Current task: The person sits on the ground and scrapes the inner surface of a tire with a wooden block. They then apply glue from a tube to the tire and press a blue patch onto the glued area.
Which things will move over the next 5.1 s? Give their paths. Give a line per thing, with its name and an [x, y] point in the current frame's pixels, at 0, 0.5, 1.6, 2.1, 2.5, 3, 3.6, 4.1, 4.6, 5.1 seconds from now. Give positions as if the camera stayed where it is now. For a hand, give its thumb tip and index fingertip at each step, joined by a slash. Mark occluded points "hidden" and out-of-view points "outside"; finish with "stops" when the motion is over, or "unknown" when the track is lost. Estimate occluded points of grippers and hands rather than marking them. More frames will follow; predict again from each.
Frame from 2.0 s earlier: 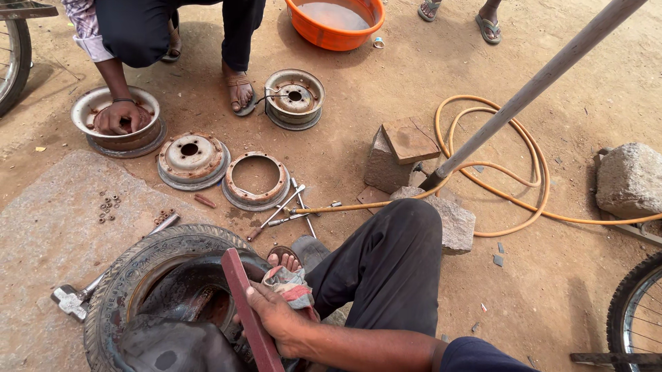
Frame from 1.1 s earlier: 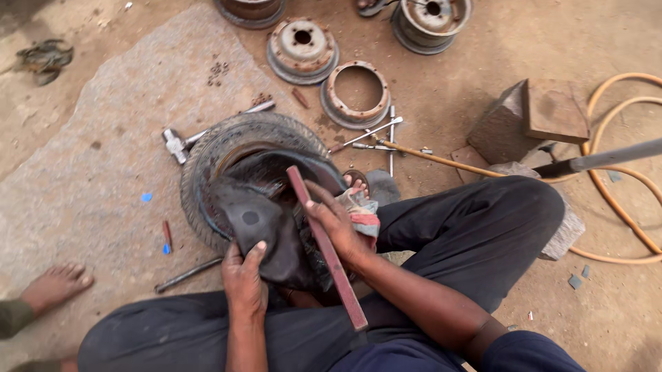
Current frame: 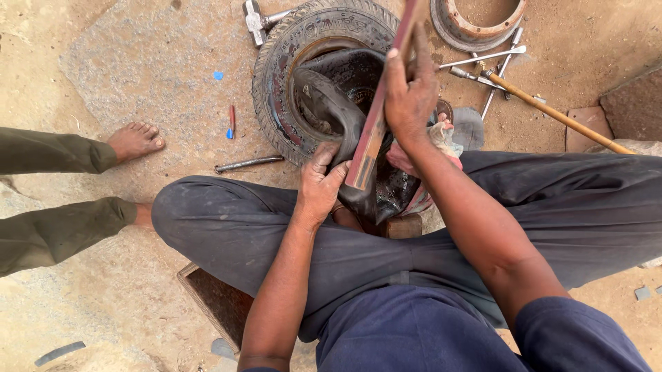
long wooden sanding block with red edge: [385, 93] [392, 89] [374, 149] [365, 126] [363, 161] [369, 130] [394, 92] [387, 96] [388, 116] [385, 133]
left hand: [351, 162]/[350, 144] [346, 160]/[340, 139] [360, 165]/[356, 139] [349, 164]/[351, 140] [349, 165]/[349, 136] [351, 170]/[352, 139] [347, 172]/[347, 137] stops
right hand: [393, 67]/[420, 31] [397, 64]/[427, 29] [384, 93]/[406, 58] [371, 85]/[395, 51] [369, 104]/[390, 66] [373, 90]/[394, 53] [403, 46]/[417, 30] [394, 62]/[416, 38] [389, 80]/[410, 51] [390, 86]/[413, 58]

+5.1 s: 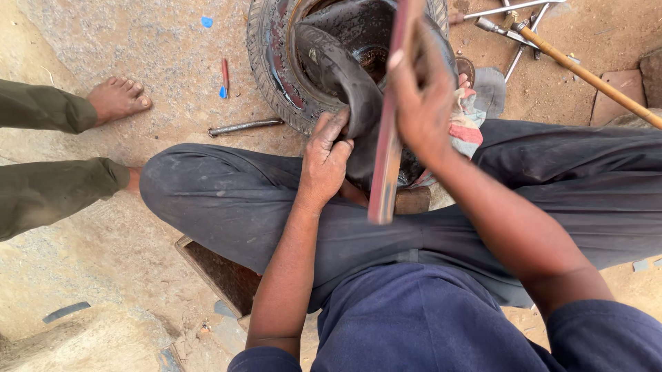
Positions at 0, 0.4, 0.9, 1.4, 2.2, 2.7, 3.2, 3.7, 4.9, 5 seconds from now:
long wooden sanding block with red edge: [394, 103] [403, 80] [396, 98] [377, 132] [398, 100] [386, 131] [370, 141] [374, 99] [381, 119] [368, 123]
black rubber inner tube: [369, 93] [366, 94] [372, 92] [359, 89] [370, 94] [368, 94] [353, 90] [359, 86] [363, 93] [352, 91]
left hand: [347, 146]/[352, 111] [345, 143]/[347, 105] [350, 147]/[356, 111] [349, 144]/[356, 113] [351, 145]/[362, 114] [351, 145]/[361, 115] [350, 143]/[364, 121] [349, 144]/[360, 122] [351, 137]/[357, 113] [354, 138]/[359, 116]
right hand: [401, 48]/[429, 15] [413, 32]/outside [410, 40]/[429, 9] [394, 50]/[420, 10] [411, 42]/[431, 9] [393, 86]/[415, 43] [389, 68]/[412, 32] [382, 59]/[404, 31] [397, 82]/[414, 43] [390, 68]/[401, 38]

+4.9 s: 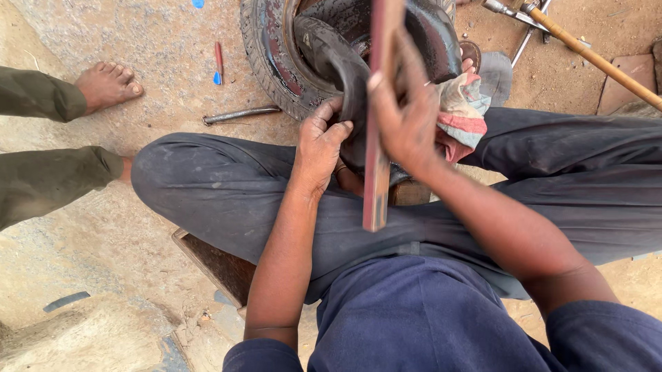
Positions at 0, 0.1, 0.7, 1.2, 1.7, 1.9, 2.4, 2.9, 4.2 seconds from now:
long wooden sanding block with red edge: [381, 109] [367, 112] [392, 57] [397, 55] [399, 66] [370, 104] [371, 77] [381, 65] [357, 93]
black rubber inner tube: [362, 81] [350, 78] [363, 85] [366, 85] [369, 82] [353, 76] [353, 75] [360, 82] [334, 68]
right hand: [397, 68]/[416, 26] [389, 53]/[401, 21] [401, 4]/outside outside/[422, 9] [411, 14]/[418, 8] [378, 58]/[395, 38] [383, 20]/[392, 23] [391, 10]/[404, 20] [357, 52]/[375, 25]

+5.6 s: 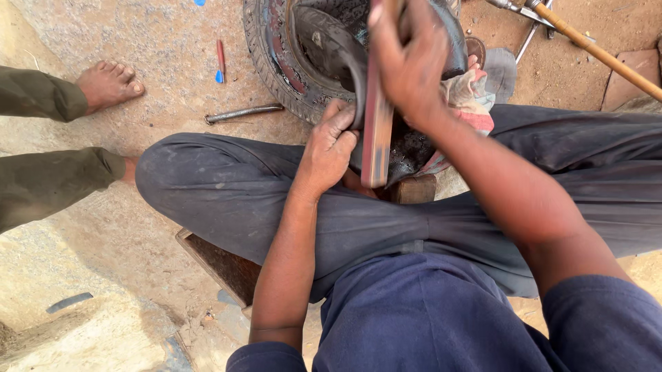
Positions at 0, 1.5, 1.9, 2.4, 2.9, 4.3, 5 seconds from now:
long wooden sanding block with red edge: [380, 74] [400, 47] [404, 38] [484, 251] [469, 251] stops
black rubber inner tube: [360, 74] [365, 82] [368, 92] [374, 107] [376, 120] [368, 97] [373, 103]
left hand: [350, 137]/[363, 110] [344, 131]/[354, 103] [345, 137]/[353, 110] [349, 132]/[339, 106] [349, 143]/[351, 118] [359, 146]/[364, 109] [353, 150]/[360, 110]
right hand: [389, 23]/[398, 5] outside outside [445, 259]/[400, 192] [307, 115]/[288, 86] [316, 35]/[358, 46] [309, 42]/[345, 44]

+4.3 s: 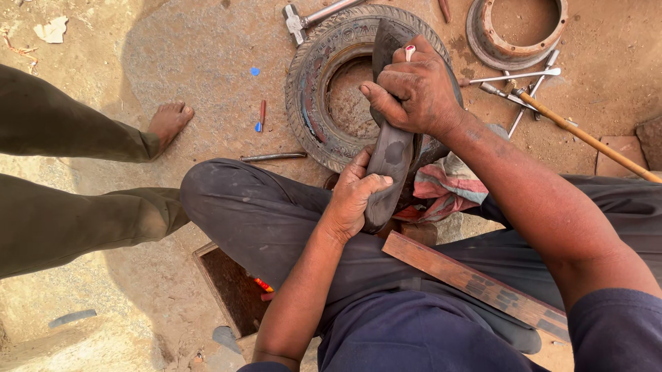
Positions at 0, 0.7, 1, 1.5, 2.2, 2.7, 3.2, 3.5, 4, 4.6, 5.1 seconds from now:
long wooden sanding block with red edge: [478, 286] [478, 286] [478, 286] [486, 285] [384, 138] [386, 145] [374, 165] [398, 110] [387, 137] [375, 142] [384, 115]
black rubber inner tube: [398, 139] [402, 146] [390, 135] [381, 147] [367, 148] [371, 151] [358, 146] [373, 158] [368, 154] [364, 145] [367, 140]
left hand: [387, 180]/[393, 150] [381, 183]/[388, 152] [375, 173]/[377, 148] [358, 168]/[356, 149] [356, 167]/[356, 152] [360, 165]/[364, 151] [361, 160]/[365, 147] [361, 163]/[364, 149] [359, 159]/[363, 145] [362, 158]/[368, 145] [359, 157]/[363, 143]
right hand: [363, 89]/[394, 100] [356, 93]/[383, 98] [381, 112]/[393, 81] [440, 281]/[413, 221] [370, 129]/[400, 82] [378, 120]/[407, 79] [369, 128]/[394, 88] [393, 85]/[427, 55] [383, 103]/[412, 69] [375, 107]/[400, 75] [386, 91]/[414, 60]

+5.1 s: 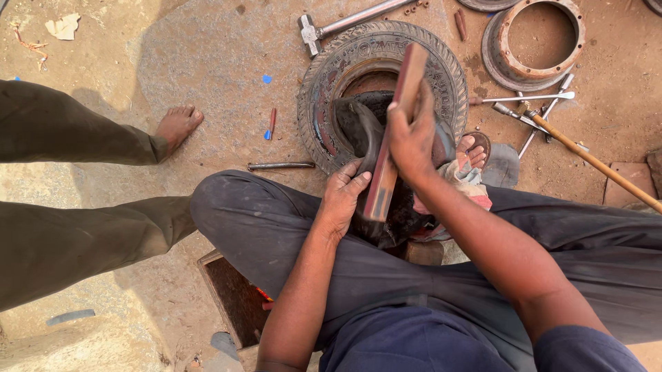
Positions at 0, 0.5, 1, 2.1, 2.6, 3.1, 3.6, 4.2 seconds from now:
long wooden sanding block with red edge: [395, 132] [412, 114] [426, 110] [382, 164] [378, 150] [379, 134] [392, 110] [424, 98]
black rubber inner tube: [376, 155] [382, 157] [383, 157] [409, 138] [406, 135] [368, 148] [371, 156] [376, 161]
left hand: [368, 172]/[372, 157] [370, 171]/[374, 158] [368, 171]/[373, 158] [367, 170]/[373, 154] [364, 169]/[367, 150] [362, 162]/[368, 152] [353, 160]/[357, 153] [346, 159]/[352, 150]
right hand: [399, 110]/[429, 80] [413, 94]/[447, 66] [423, 94]/[456, 69] [386, 134]/[413, 95] [380, 122]/[404, 84] [380, 113]/[404, 81] [395, 84]/[425, 58] [417, 75]/[453, 43]

